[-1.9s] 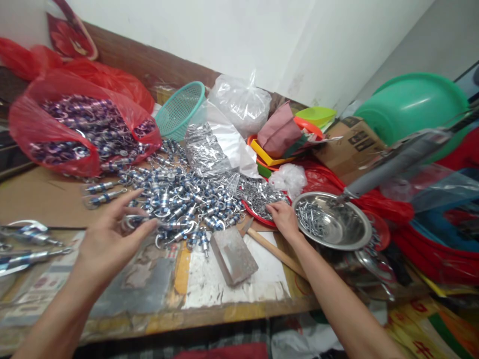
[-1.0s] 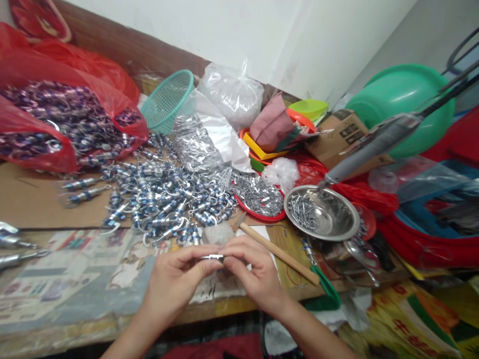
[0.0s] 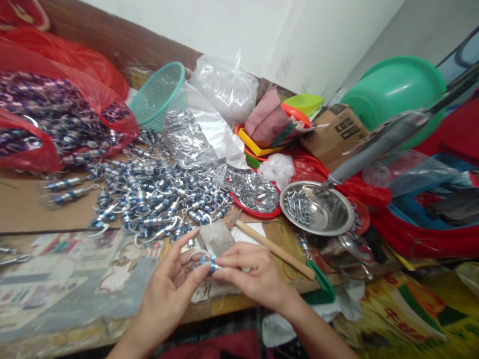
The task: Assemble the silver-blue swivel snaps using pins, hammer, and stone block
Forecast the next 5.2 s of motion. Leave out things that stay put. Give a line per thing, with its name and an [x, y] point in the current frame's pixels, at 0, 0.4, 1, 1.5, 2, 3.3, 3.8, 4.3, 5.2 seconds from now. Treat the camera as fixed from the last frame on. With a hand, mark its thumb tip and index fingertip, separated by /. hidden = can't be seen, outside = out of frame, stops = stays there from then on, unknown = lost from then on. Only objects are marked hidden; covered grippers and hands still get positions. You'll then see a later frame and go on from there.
wooden-handled hammer: [269, 245] [269, 245] [269, 245] [269, 245] [269, 245] [269, 245] [269, 245] [269, 245] [258, 270]
left hand: [210, 262]/[198, 231] [215, 258]/[208, 227] [209, 256]/[203, 222] [209, 260]/[215, 240] [210, 258]/[210, 229] [208, 258]/[209, 228] [208, 259]/[207, 228] [209, 258]/[207, 228] [209, 258]/[198, 221]
right hand: [223, 257]/[218, 255] [261, 206]/[255, 205] [262, 206]/[254, 205] [219, 248]/[213, 254] [215, 254]/[202, 252] [216, 252]/[208, 253] [209, 251]/[203, 252] [228, 236]/[221, 233] [260, 274]/[240, 253]

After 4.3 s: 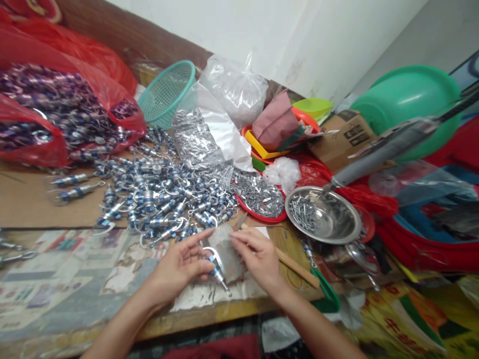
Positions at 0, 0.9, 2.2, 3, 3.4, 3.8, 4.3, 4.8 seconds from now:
wooden-handled hammer: [280, 255] [270, 278] [278, 255] stops
silver-blue swivel snap: [216, 269] [217, 270] [221, 260] [225, 265] [222, 267] [217, 265] [228, 268] [226, 267]
left hand: [217, 262]/[214, 231] [218, 263]/[204, 223] [218, 261]/[220, 241] [220, 261]/[223, 265] [219, 266]/[221, 259] [217, 262]/[208, 234] [229, 262]/[216, 233] [225, 260]/[213, 228]
right hand: [236, 240]/[229, 237] [269, 282]/[250, 259] [230, 256]/[220, 254] [236, 275]/[225, 266] [232, 274]/[222, 269] [218, 285]/[228, 250] [246, 260]/[244, 230] [263, 206]/[260, 199]

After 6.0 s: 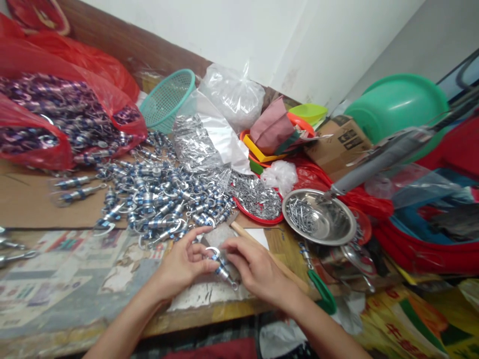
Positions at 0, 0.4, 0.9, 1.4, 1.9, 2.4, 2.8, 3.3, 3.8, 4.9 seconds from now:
wooden-handled hammer: [271, 257] [271, 257] [257, 248] [274, 277] [269, 252] [272, 259] stops
left hand: [219, 263]/[211, 230] [219, 262]/[212, 230] [221, 262]/[212, 230] [221, 262]/[209, 227] [220, 264]/[219, 256] [216, 262]/[219, 261] [220, 262]/[222, 248] [220, 262]/[226, 259] [221, 256]/[221, 264] [221, 265]/[208, 245]
right hand: [230, 256]/[219, 252] [222, 256]/[213, 248] [251, 247]/[249, 238] [273, 286]/[261, 257] [258, 253]/[254, 236] [255, 200]/[257, 194] [244, 228]/[240, 227] [225, 261]/[223, 243] [237, 270]/[223, 264] [249, 217]/[244, 216]

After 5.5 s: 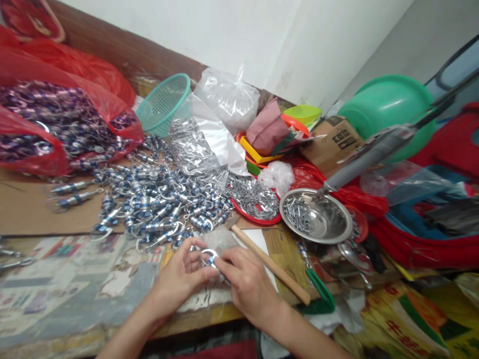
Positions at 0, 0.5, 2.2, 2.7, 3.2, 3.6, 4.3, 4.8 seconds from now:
wooden-handled hammer: [266, 259] [256, 249] [279, 258] stops
right hand: [226, 269]/[209, 265] [252, 250]/[250, 242] [253, 210]/[251, 205] [262, 204]/[260, 202] [231, 244]/[225, 249] [225, 259]/[232, 245] [233, 271]/[222, 264] [226, 272]/[220, 264]

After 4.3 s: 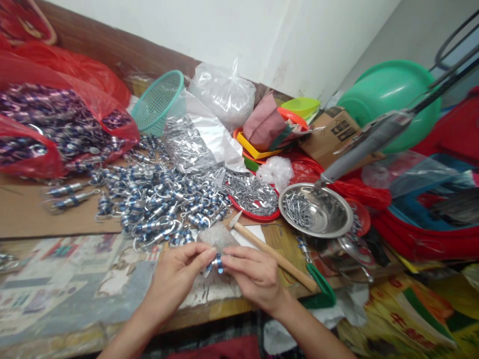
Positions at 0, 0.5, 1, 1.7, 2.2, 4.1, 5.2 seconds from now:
left hand: [215, 251]/[219, 261] [217, 260]/[212, 241] [218, 259]/[211, 237] [215, 262]/[207, 235] [214, 263]/[206, 234] [217, 260]/[221, 260] [221, 261]/[225, 260]
right hand: [228, 268]/[217, 261] [222, 269]/[215, 261] [259, 207]/[251, 204] [226, 254]/[214, 258] [214, 277]/[216, 278] [250, 201]/[253, 194] [236, 273]/[226, 268]

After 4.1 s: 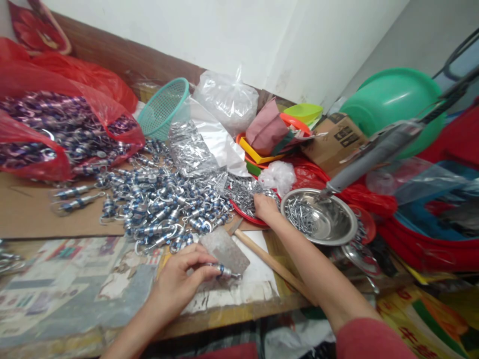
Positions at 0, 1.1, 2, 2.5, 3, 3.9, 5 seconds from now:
left hand: [217, 266]/[222, 266] [222, 267]/[225, 266] [220, 266]/[210, 240] stops
right hand: [252, 205]/[254, 199] [237, 280]/[227, 275] [262, 212]/[256, 210] [258, 210]/[259, 204] [254, 215]/[251, 217] [213, 262]/[206, 266] [234, 256]/[222, 258]

